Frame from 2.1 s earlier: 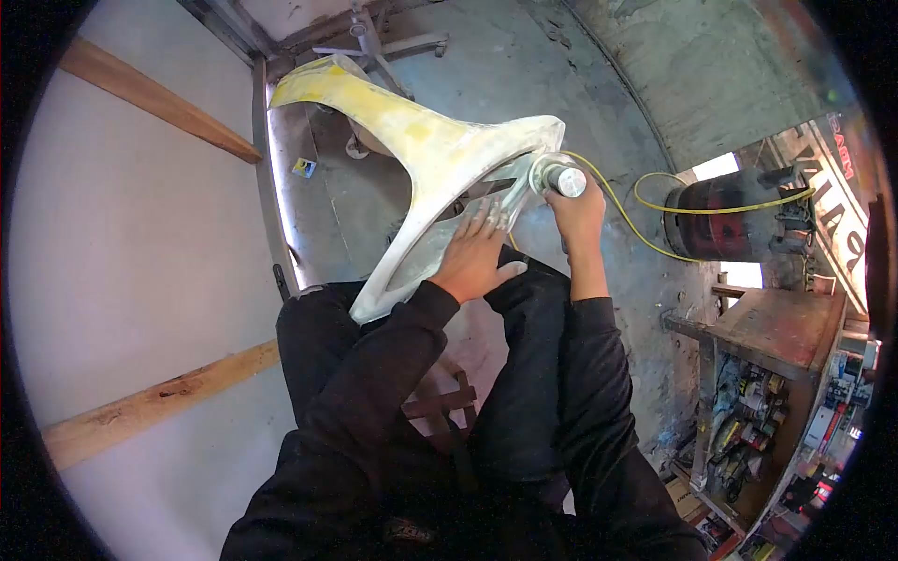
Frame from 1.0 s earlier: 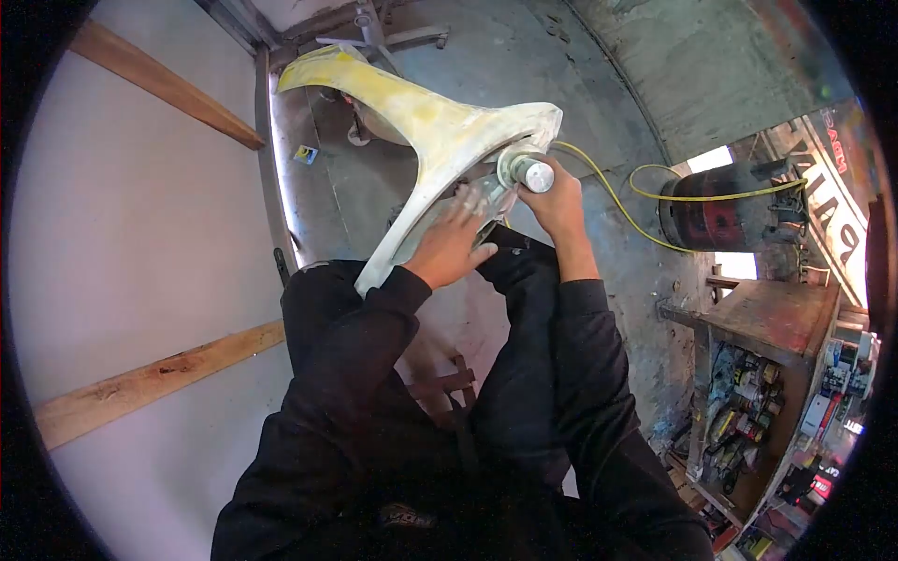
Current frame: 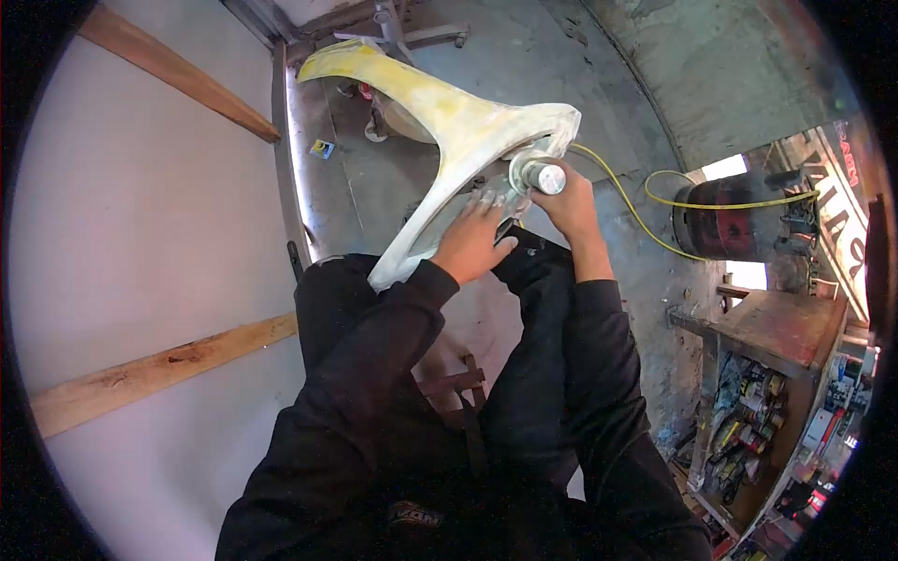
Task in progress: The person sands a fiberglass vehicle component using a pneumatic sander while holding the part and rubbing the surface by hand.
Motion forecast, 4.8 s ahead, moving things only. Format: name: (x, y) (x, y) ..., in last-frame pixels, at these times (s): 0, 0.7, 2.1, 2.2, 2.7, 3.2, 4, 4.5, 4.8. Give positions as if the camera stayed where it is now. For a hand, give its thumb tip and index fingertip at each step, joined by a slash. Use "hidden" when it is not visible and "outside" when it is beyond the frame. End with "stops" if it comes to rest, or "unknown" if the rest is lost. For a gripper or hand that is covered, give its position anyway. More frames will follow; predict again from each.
left hand: (513, 243)/(498, 192) (496, 244)/(473, 192) (440, 178)/(439, 129) (431, 147)/(415, 104) (453, 183)/(451, 129) (462, 189)/(462, 136) (455, 171)/(461, 152) (466, 189)/(474, 140) (476, 193)/(484, 128)

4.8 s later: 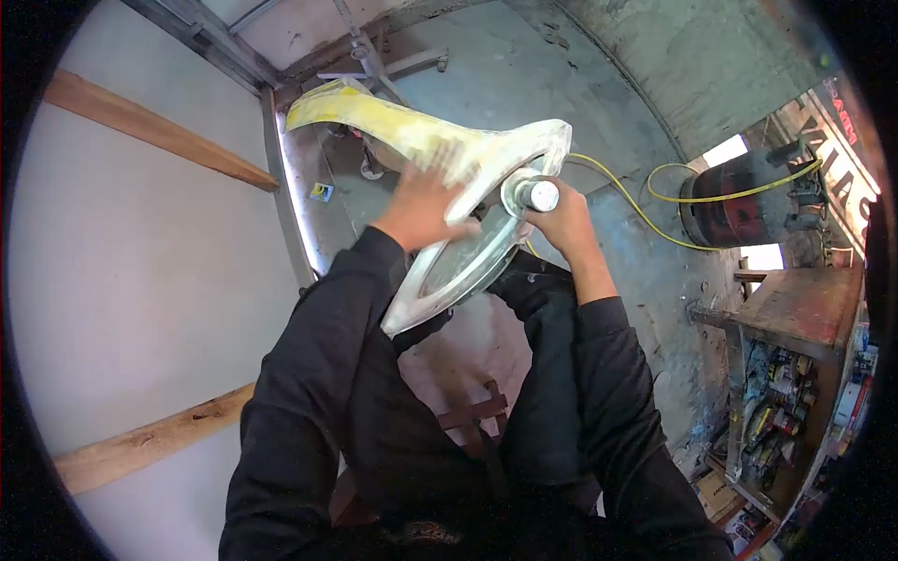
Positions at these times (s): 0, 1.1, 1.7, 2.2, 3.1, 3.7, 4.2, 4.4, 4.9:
white and yellow fiberglass panel: (469, 157) (469, 157) (469, 157) (469, 157) (459, 158) (449, 166) (453, 167) stops
left hand: (472, 230)/(470, 161) (430, 164)/(399, 123) (482, 170)/(464, 126) (507, 203)/(523, 165) (449, 207)/(447, 203) (468, 207)/(450, 206) (468, 208)/(435, 216) (472, 203)/(439, 214) (443, 251)/(434, 204)
right hand: (525, 212)/(536, 183) (527, 210)/(536, 183) (526, 211)/(534, 181) (525, 209)/(534, 179) (522, 211)/(532, 175) (509, 205)/(521, 171) (514, 206)/(525, 173) stops

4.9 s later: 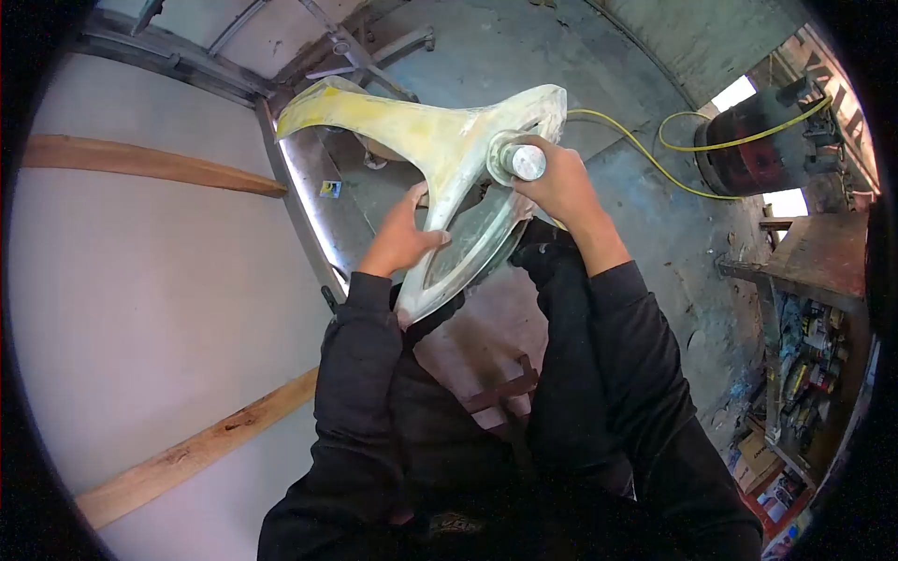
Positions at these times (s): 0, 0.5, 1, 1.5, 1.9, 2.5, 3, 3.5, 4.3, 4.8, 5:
white and yellow fiberglass panel: (449, 142) (443, 141) (438, 142) (440, 162) (430, 162) (421, 159) (425, 156) stops
pneumatic sander: (518, 160) (519, 160) (487, 170) (510, 155) (485, 178) (494, 150) (500, 150) (494, 160) (470, 179) (479, 171) (475, 181)
left hand: (446, 232)/(431, 185) (441, 196)/(439, 188) (441, 185)/(434, 186) (454, 222)/(441, 207) (425, 184)/(426, 216) (429, 183)/(441, 191) (429, 177)/(436, 184) (431, 176)/(438, 185) (431, 172)/(442, 181) stops
right hand: (515, 180)/(522, 140) (516, 180)/(520, 140) (488, 191)/(487, 151) (505, 177)/(512, 146) (482, 199)/(489, 169) (486, 172)/(498, 148) (492, 173)/(501, 143) (490, 178)/(496, 150) (462, 199)/(473, 167) (469, 192)/(476, 159) (470, 202)/(477, 169)

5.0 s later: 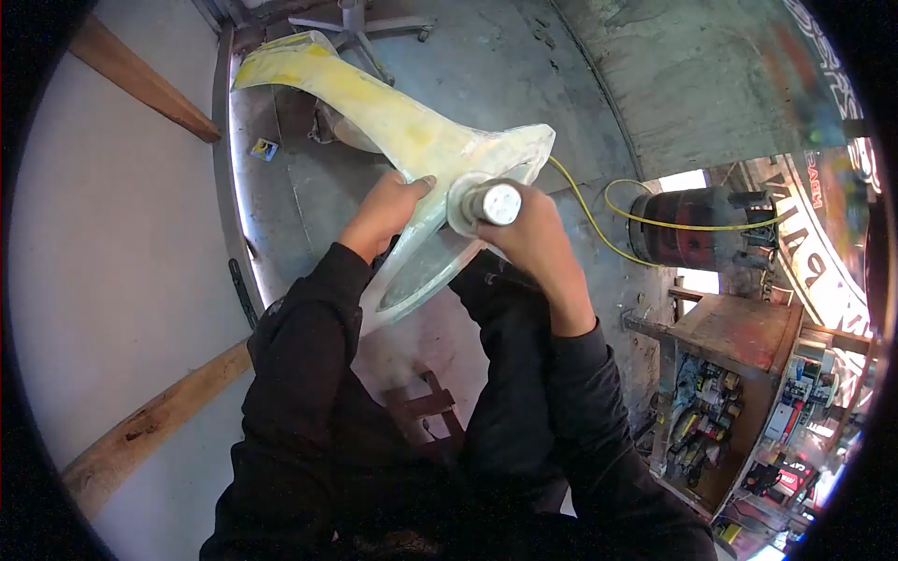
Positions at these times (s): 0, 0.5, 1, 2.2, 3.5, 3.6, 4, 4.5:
white and yellow fiberglass panel: (435, 150) (429, 155) (424, 157) (421, 165) (421, 158) stops
pneumatic sander: (487, 203) (474, 220) (483, 201) (518, 170) (536, 146) (532, 148) (520, 158) (508, 167)
left hand: (433, 176)/(432, 183) (427, 187)/(430, 198) (430, 185)/(429, 192) (423, 199)/(406, 217) (423, 194)/(407, 210) stops
right hand: (478, 224)/(490, 191) (468, 243)/(476, 211) (471, 224)/(484, 195) (512, 191)/(525, 176) (529, 165)/(538, 159) (526, 167)/(535, 160) (517, 177)/(530, 169) (502, 188)/(515, 172)

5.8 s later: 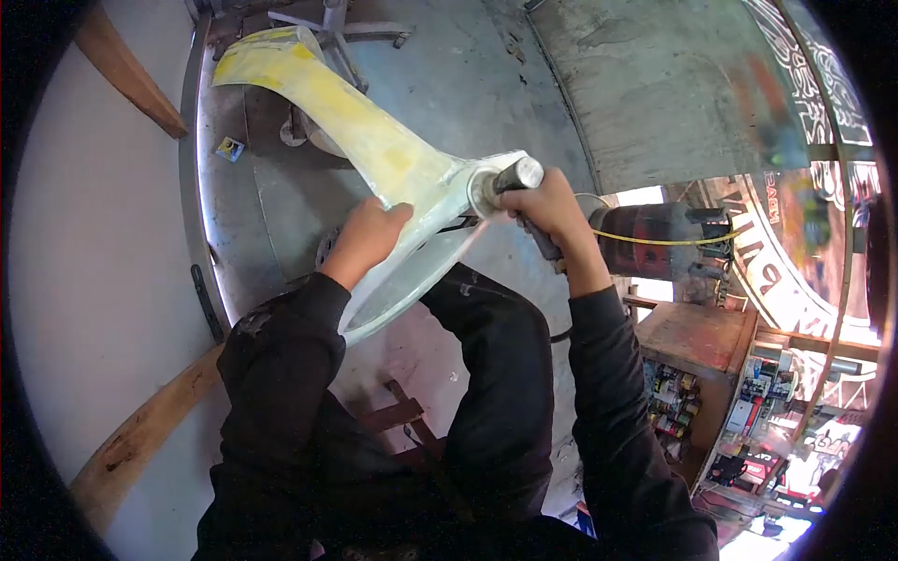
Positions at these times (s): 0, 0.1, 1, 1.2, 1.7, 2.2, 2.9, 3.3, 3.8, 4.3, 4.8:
right hand: (501, 199)/(509, 188) (502, 201)/(510, 188) (508, 188)/(514, 184) (507, 189)/(513, 183) (501, 199)/(508, 193) (511, 195)/(516, 189) (514, 183)/(518, 179) (509, 187)/(513, 181) stops

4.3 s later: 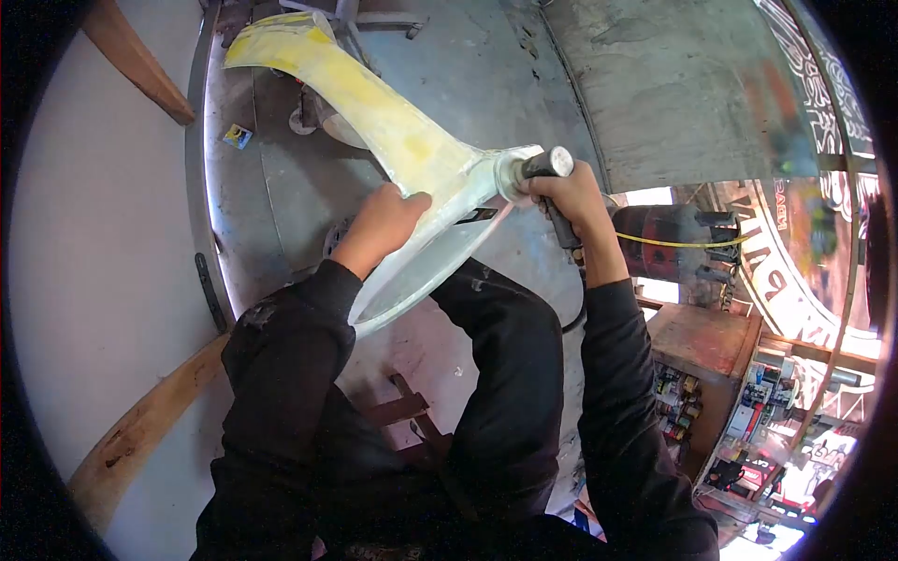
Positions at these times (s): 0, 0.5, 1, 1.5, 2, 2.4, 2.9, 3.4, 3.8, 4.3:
pneumatic sander: (537, 168) (533, 173) (535, 172) (518, 181) (562, 150) (538, 167) (554, 153) (553, 156) (535, 176) (546, 151)
right hand: (530, 185)/(534, 180) (526, 187)/(532, 185) (528, 187)/(533, 183) (513, 200)/(518, 194) (556, 159)/(560, 159) (532, 182)/(536, 176) (548, 165)/(552, 162) (547, 168)/(552, 167) (532, 193)/(537, 183) (540, 163)/(546, 163)

